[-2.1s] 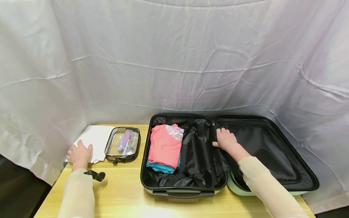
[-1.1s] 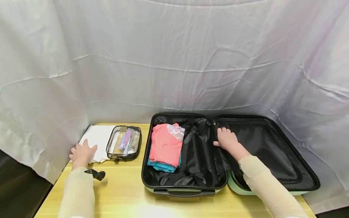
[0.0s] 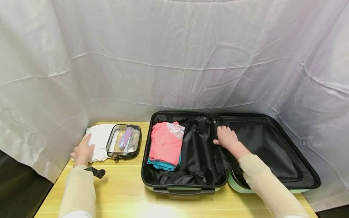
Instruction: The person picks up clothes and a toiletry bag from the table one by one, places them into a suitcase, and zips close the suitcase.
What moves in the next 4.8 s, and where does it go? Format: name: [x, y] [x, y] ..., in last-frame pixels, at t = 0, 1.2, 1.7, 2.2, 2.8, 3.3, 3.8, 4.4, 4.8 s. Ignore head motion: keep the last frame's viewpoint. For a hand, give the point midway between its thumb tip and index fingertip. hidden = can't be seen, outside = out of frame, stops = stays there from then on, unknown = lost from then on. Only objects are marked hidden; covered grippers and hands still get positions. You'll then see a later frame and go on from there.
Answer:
folded white garment: [98, 142] [98, 139] [95, 135] [92, 130] [93, 126] [105, 124] [116, 123] [133, 120] [144, 119]
left hand: [93, 138] [92, 134] [89, 130] [84, 126] [83, 123] [93, 121] [105, 121] [122, 118] [134, 117]

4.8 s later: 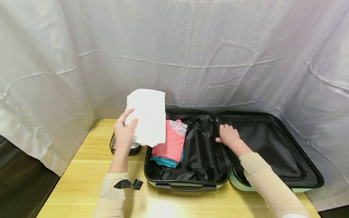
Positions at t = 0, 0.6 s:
folded white garment: [147, 116] [160, 118]
left hand: [137, 114] [150, 114]

